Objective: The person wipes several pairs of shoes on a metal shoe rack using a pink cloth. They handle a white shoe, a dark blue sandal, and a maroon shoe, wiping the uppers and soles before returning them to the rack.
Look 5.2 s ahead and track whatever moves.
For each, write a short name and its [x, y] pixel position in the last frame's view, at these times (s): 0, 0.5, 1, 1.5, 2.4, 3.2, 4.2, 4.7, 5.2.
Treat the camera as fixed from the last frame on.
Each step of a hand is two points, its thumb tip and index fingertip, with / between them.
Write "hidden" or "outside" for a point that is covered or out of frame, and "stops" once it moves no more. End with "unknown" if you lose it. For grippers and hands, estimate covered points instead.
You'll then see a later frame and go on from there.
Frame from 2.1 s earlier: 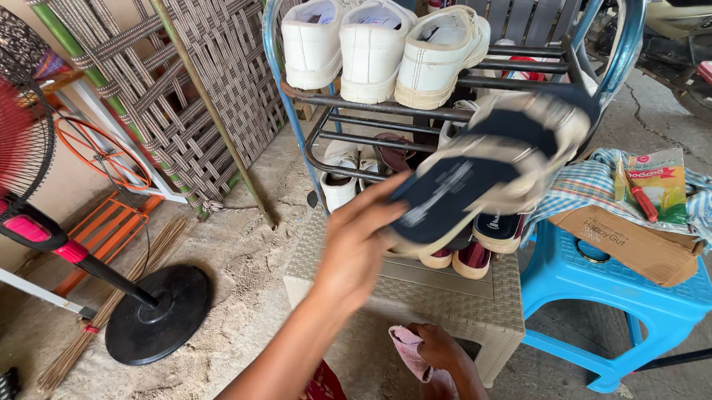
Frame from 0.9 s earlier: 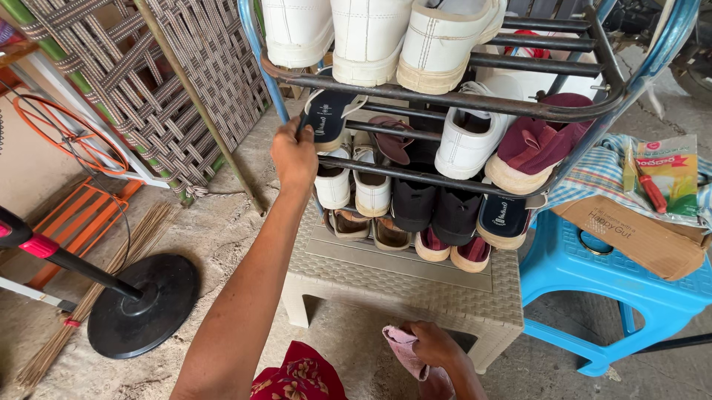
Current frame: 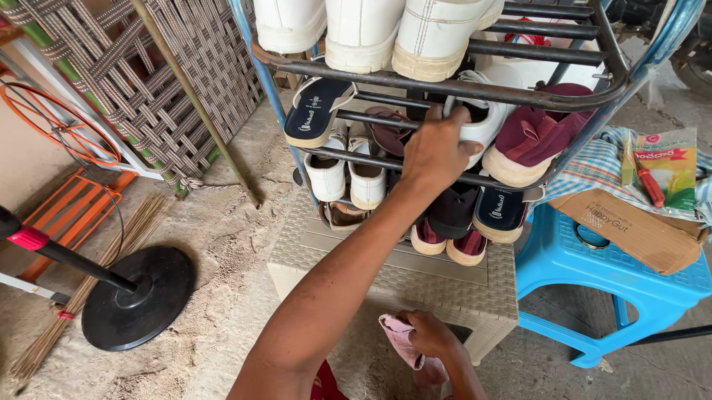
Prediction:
white velcro-strap shoe: [478, 118] [414, 143] [326, 353] [372, 303] [374, 290] [374, 285] [358, 279] [360, 279] [354, 278]
pink cloth: [403, 342] [403, 344] [437, 299] [433, 296] [429, 294] [417, 289] [395, 290] [410, 300] [420, 299]
left hand: [479, 148]/[464, 118] [388, 192]/[366, 172] [303, 365]/[303, 361] [355, 316]/[358, 306] [357, 306]/[358, 302] [386, 296]/[361, 272] [369, 304]/[364, 268] [366, 292]/[362, 267] [370, 288]/[357, 261]
right hand: [417, 336]/[396, 319] [417, 334]/[398, 319] [443, 295]/[448, 272] [442, 287]/[454, 274] [449, 299]/[439, 272] [434, 300]/[425, 272] [414, 293]/[400, 276] [426, 293]/[417, 275] [437, 292]/[429, 273]

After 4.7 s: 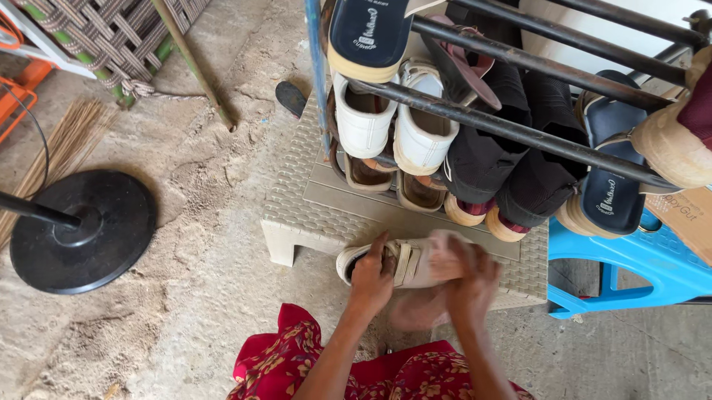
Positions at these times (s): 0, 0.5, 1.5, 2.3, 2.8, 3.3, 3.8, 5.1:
white velcro-strap shoe: [405, 263] [405, 264] [400, 272] [413, 338] [354, 294] [362, 264] [348, 251] [404, 276]
pink cloth: [439, 272] [450, 272] [431, 265] [433, 299] [413, 299] [419, 322] [404, 297] [454, 259]
left hand: [388, 261]/[384, 230] [397, 258]/[380, 223] [410, 266]/[382, 228] [402, 253]/[415, 247] [332, 261]/[352, 230] [333, 243]/[354, 234] [316, 252]/[342, 234] [371, 254]/[379, 250]
right hand: [459, 266]/[452, 245] [470, 265]/[466, 243] [455, 282]/[436, 250] [431, 294]/[421, 291] [413, 291]/[406, 283] [420, 290]/[410, 279] [425, 277]/[423, 264] [459, 261]/[454, 239]

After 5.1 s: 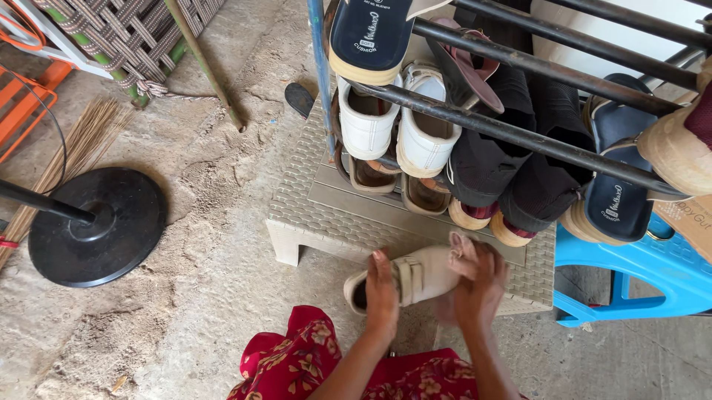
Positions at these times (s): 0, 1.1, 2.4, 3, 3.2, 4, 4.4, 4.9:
white velcro-strap shoe: [409, 278] [405, 256] [405, 260] [406, 263] [400, 267] [408, 261] [403, 266] [414, 256]
pink cloth: [461, 262] [434, 288] [461, 268] [464, 259] [415, 259] [465, 279] [417, 297] [395, 291]
left hand: [377, 255]/[385, 250] [349, 234]/[371, 232] [371, 233]/[387, 236] [405, 260]/[394, 241] [404, 267]/[399, 241] [400, 252]/[390, 237] [395, 256]/[390, 241] [387, 245]/[392, 241]
right hand: [465, 264]/[461, 241] [457, 264]/[458, 256] [477, 259]/[475, 237] [478, 270]/[466, 250] [450, 272]/[430, 249] [479, 271]/[472, 260] [434, 290]/[416, 282] [412, 289]/[404, 269]

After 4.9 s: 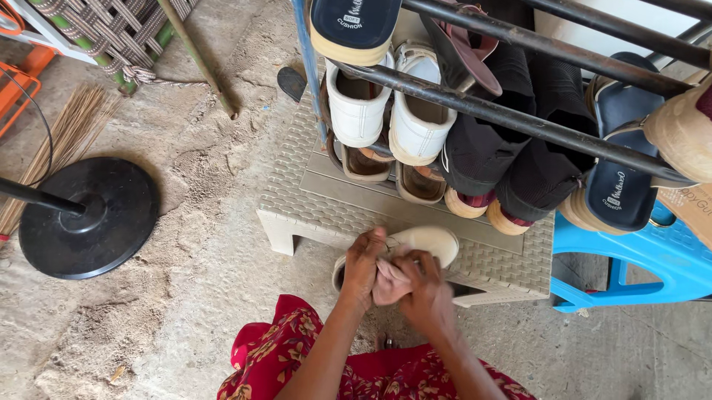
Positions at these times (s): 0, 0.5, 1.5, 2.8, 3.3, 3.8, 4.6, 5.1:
white velcro-strap shoe: [409, 247] [379, 248] [408, 324] [370, 249] [402, 272] [393, 266] [410, 255] [407, 256]
pink cloth: [390, 282] [429, 261] [436, 283] [426, 286] [440, 260] [418, 273] [440, 303] [440, 273]
left hand: [382, 236]/[387, 231] [415, 271]/[411, 224] [394, 231]/[434, 245] [337, 247]/[359, 232] [360, 266]/[374, 263] [350, 241]/[371, 235] [393, 243]/[370, 222] [403, 256]/[389, 231]
right hand: [407, 280]/[399, 260] [450, 269]/[442, 243] [430, 288]/[426, 272] [435, 271]/[438, 255] [444, 265]/[449, 240] [439, 271]/[419, 252] [442, 282]/[432, 274] [459, 249]/[458, 234]

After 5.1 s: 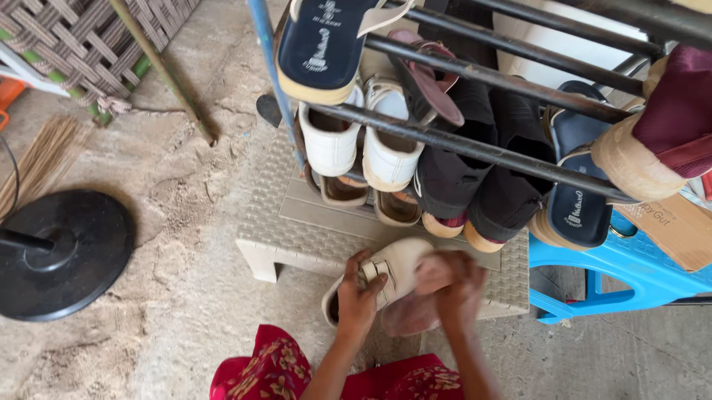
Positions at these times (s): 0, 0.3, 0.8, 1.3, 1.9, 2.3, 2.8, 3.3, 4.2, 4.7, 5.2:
white velcro-strap shoe: [387, 276] [361, 285] [368, 270] [363, 265] [368, 263] [367, 266] [371, 268] [376, 269] [363, 286] [360, 289] [374, 267]
pink cloth: [421, 291] [396, 276] [403, 272] [392, 287] [416, 286] [386, 287] [368, 321] [417, 310] [388, 277] [403, 279] [415, 286]
left hand: [383, 277]/[369, 251] [384, 289]/[382, 263] [365, 266]/[362, 250] [332, 246]/[352, 244] [358, 260]/[352, 244] [359, 260]/[354, 245] [356, 266]/[352, 252] [343, 256]/[361, 252] [380, 283]/[377, 256] [383, 276]/[374, 252] [407, 316]/[415, 305]
right hand: [438, 266]/[436, 252] [421, 282]/[402, 259] [419, 277]/[408, 255] [399, 291]/[396, 264] [418, 277]/[421, 258] [402, 295]/[390, 262] [344, 351]/[362, 325] [414, 303]/[404, 286] [411, 279]/[393, 261] [422, 278]/[414, 262] [415, 290]/[408, 268]

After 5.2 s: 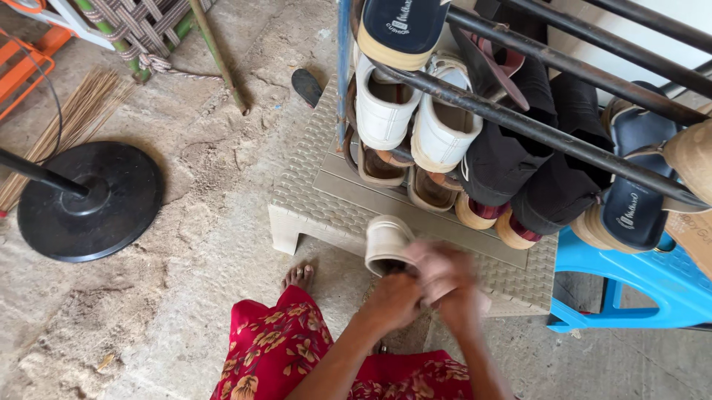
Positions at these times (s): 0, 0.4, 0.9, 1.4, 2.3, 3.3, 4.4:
white velcro-strap shoe: [392, 249] [392, 264] [373, 255] [384, 250] [386, 252] [393, 269] [381, 314]
pink cloth: [434, 270] [445, 273] [404, 260] [435, 266] [416, 262] [425, 327] [450, 276]
left hand: [420, 299]/[430, 289] [401, 273]/[413, 270] [380, 244]/[381, 234] [367, 238]/[367, 231] [381, 249]/[363, 232] [373, 245]/[372, 246] [379, 311]/[389, 245]
right hand: [433, 274]/[429, 252] [453, 274]/[448, 254] [410, 273]/[412, 243] [453, 266]/[450, 240] [423, 272]/[430, 237] [436, 296]/[436, 285] [445, 273]/[431, 264]

